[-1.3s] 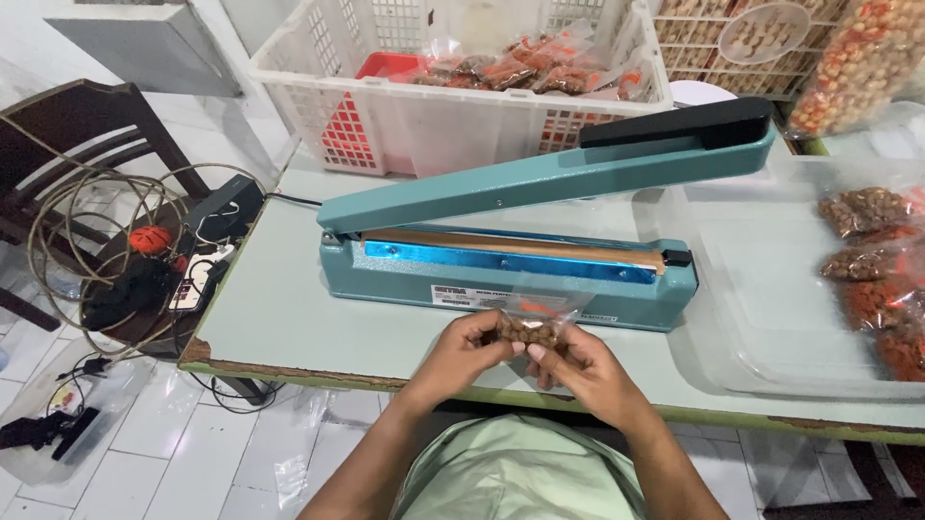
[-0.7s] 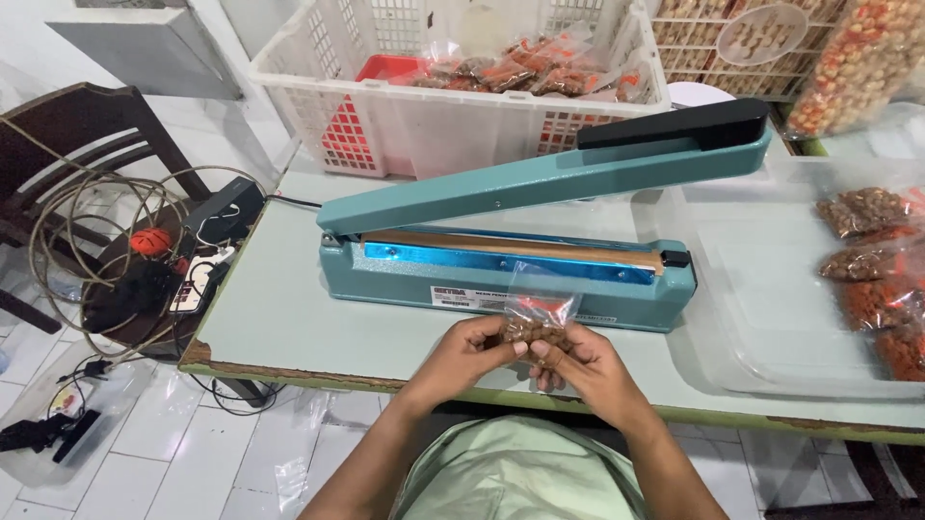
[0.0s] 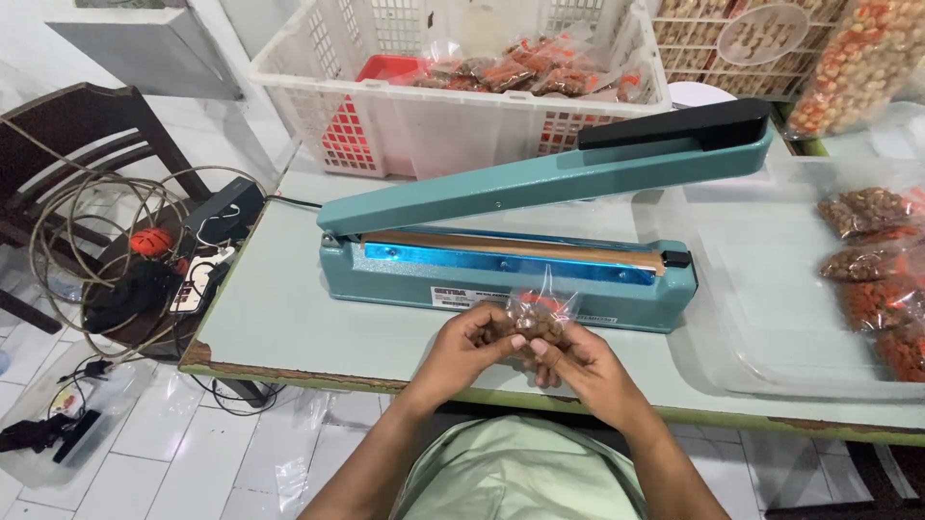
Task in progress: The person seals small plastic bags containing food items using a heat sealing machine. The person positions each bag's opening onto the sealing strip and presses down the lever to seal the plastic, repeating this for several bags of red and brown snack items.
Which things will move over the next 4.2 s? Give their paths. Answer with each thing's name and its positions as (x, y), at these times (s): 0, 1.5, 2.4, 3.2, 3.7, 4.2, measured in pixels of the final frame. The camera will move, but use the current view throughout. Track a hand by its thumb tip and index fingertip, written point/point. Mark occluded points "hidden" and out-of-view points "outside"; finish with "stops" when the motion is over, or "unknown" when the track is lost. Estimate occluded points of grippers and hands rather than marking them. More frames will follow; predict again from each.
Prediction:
small clear bag of brown snacks with orange print: (539, 316) (515, 314) (555, 317) (527, 303) (516, 304) (498, 303)
left hand: (520, 338)/(510, 338) (508, 319)/(506, 323) (538, 339)/(539, 313) (509, 325)/(508, 303) (501, 321)/(500, 306) (486, 308)/(485, 305)
right hand: (539, 348)/(526, 332) (577, 331)/(564, 320) (571, 327)/(551, 298) (524, 349)/(526, 299) (513, 344)/(513, 313) (510, 314)/(503, 308)

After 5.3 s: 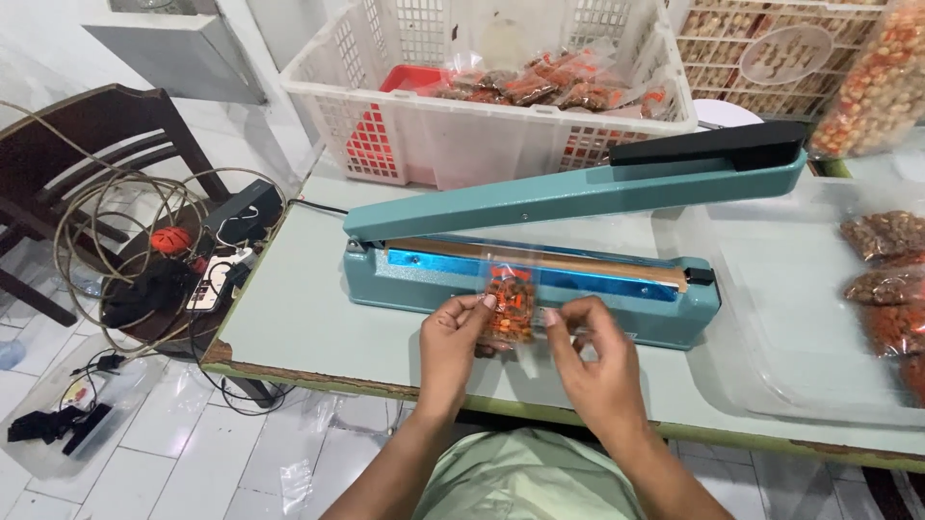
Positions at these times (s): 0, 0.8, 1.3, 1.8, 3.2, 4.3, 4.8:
small clear bag of brown snacks with orange print: (509, 300) (498, 293) (503, 293) (498, 281) (507, 280) (502, 283) (499, 284)
left hand: (492, 299)/(496, 303) (477, 296)/(465, 296) (503, 310)/(491, 274) (493, 292)/(488, 265) (510, 289)/(500, 256) (503, 291)/(485, 255) (503, 307)/(482, 258)
right hand: (548, 320)/(547, 316) (509, 305)/(498, 257) (508, 314)/(504, 254) (511, 303)/(509, 246) (520, 292)/(516, 255) (551, 275)/(544, 248) (537, 286)/(526, 257)

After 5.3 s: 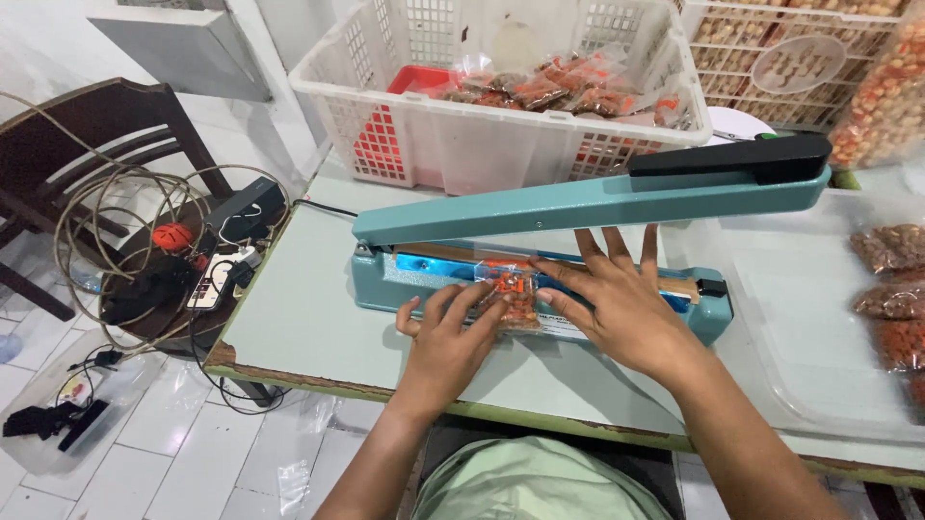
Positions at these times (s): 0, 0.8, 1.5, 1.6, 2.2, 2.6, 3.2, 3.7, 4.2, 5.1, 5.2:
teal heat sealer lever with black handle: (594, 201) (594, 201) (561, 246) (561, 246) (552, 249) stops
left hand: (491, 323)/(503, 305) (490, 317)/(500, 304) (486, 313)/(497, 301) (485, 311)/(498, 300) (485, 309)/(498, 297) (474, 305)/(487, 290) (456, 313)/(465, 302) (631, 402)/(642, 382) (694, 349)/(703, 253) (691, 336)/(699, 256) (692, 336)/(700, 256)
right hand: (543, 293)/(533, 267) (758, 42)/(771, 13) (665, 194)/(663, 205) (666, 195)/(661, 205) (663, 201)/(657, 212) (666, 201)/(657, 213) (667, 199)/(656, 213) (665, 199)/(656, 215) (666, 203)/(659, 213) stops

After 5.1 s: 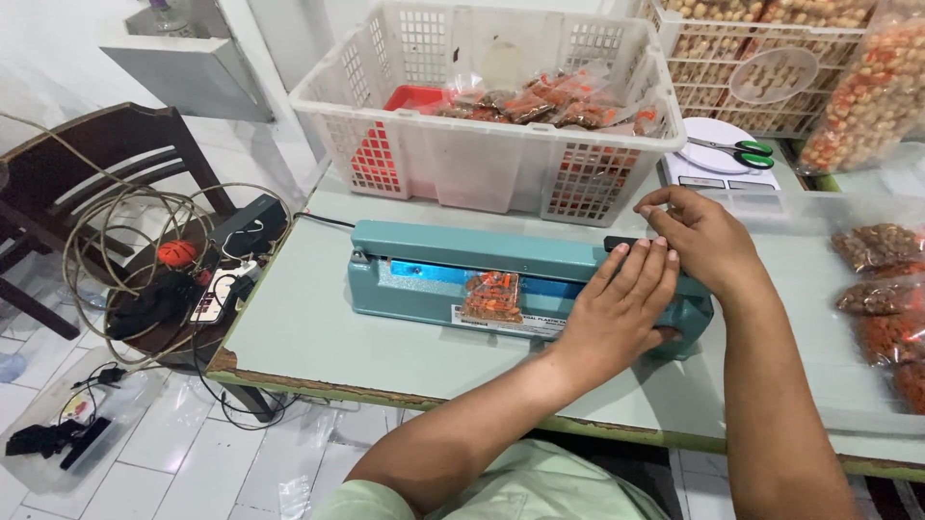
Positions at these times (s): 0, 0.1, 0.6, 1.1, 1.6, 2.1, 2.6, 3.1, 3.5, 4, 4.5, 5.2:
teal heat sealer lever with black handle: (535, 254) (536, 255) (535, 254) (535, 255) (535, 255) (534, 254) (532, 255) (534, 255) (533, 253) (532, 251) (536, 254) (565, 225)
left hand: (674, 334)/(675, 255) (675, 334)/(675, 255) (677, 329)/(675, 257) (676, 330)/(674, 259) (676, 330)/(673, 258) (674, 331)/(673, 258) (674, 333)/(671, 260) (677, 332)/(671, 260) (670, 328)/(670, 262) (670, 327)/(673, 263) (620, 361)/(608, 316) (508, 310)/(512, 288)
right hand: (648, 210)/(639, 219) (648, 210)/(640, 218) (643, 204)/(641, 219) (647, 203)/(642, 218) (651, 200)/(640, 217) (649, 201)/(643, 218) (653, 203)/(639, 218) (656, 206)/(643, 221) (651, 205)/(645, 213) (651, 205)/(645, 214) (651, 202)/(648, 218) (656, 139)/(664, 149)

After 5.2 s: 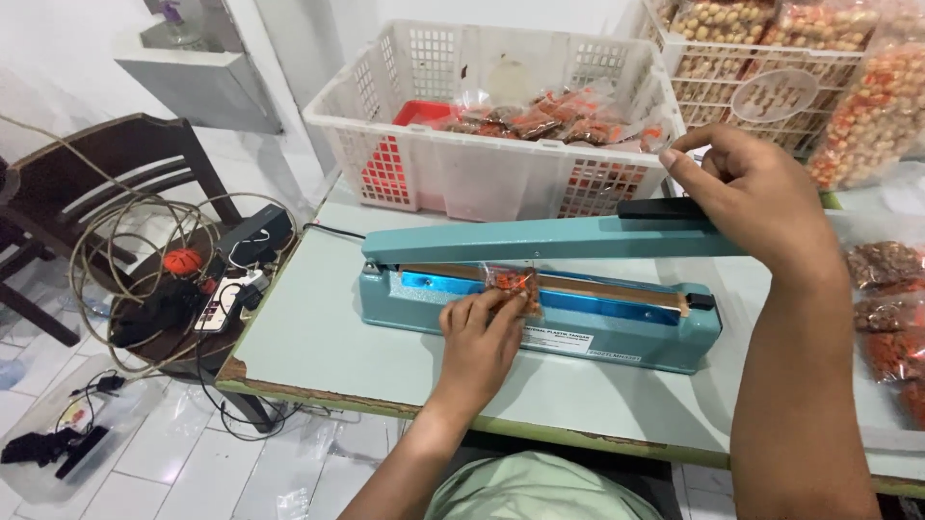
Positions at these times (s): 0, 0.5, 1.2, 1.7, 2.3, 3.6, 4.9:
small clear bag of brown snacks with orange print: (512, 290) (511, 300) (565, 343) (579, 394) (588, 403) (584, 363) (562, 381)
teal heat sealer lever with black handle: (578, 237) (584, 223) stops
left hand: (519, 321)/(524, 298) (518, 326)/(519, 318) (578, 396)/(580, 402) (572, 396)/(559, 376) (583, 384)/(587, 378) (582, 356)/(580, 349) (557, 351)/(556, 361)
right hand: (670, 155)/(676, 165) (702, 155)/(707, 145) (588, 377)/(597, 337) (611, 413)/(618, 372) (615, 392)/(615, 371) (599, 364)/(565, 345) (605, 368)/(601, 369)

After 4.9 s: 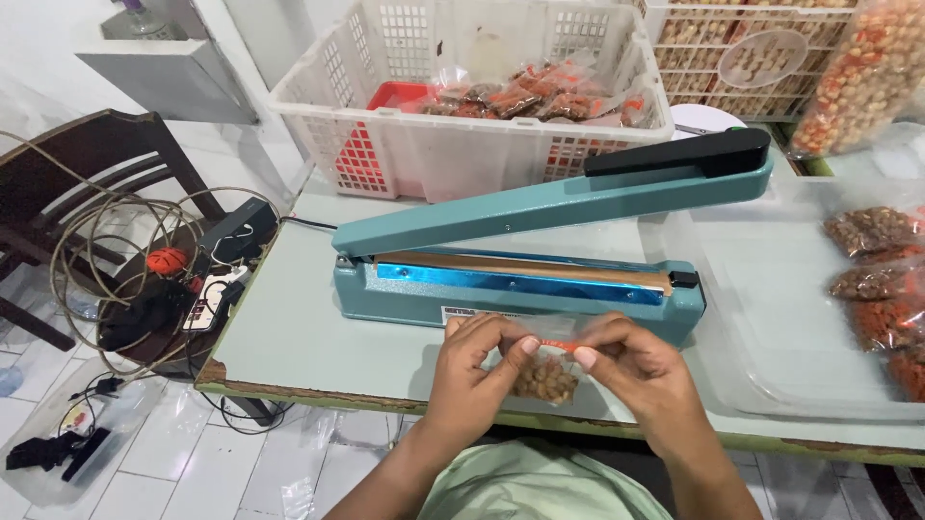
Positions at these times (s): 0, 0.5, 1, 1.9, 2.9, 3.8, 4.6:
small clear bag of brown snacks with orange print: (548, 365) (551, 374) (567, 352) (532, 70) stops
small clear bag of brown snacks with orange print: (873, 282) (873, 282) (873, 282) (873, 282) (900, 275) (809, 278) (561, 310)
left hand: (532, 341)/(532, 350) (527, 347)/(539, 349) (491, 325)/(499, 301) (505, 337)/(514, 331) (556, 286)/(567, 275) (572, 315)/(569, 294) (558, 336)/(548, 303)
right hand: (583, 356)/(578, 356) (604, 343)/(581, 348) (581, 368)/(573, 328) (839, 5)/outside outside (878, 225)/(909, 204) (571, 349)/(574, 314)

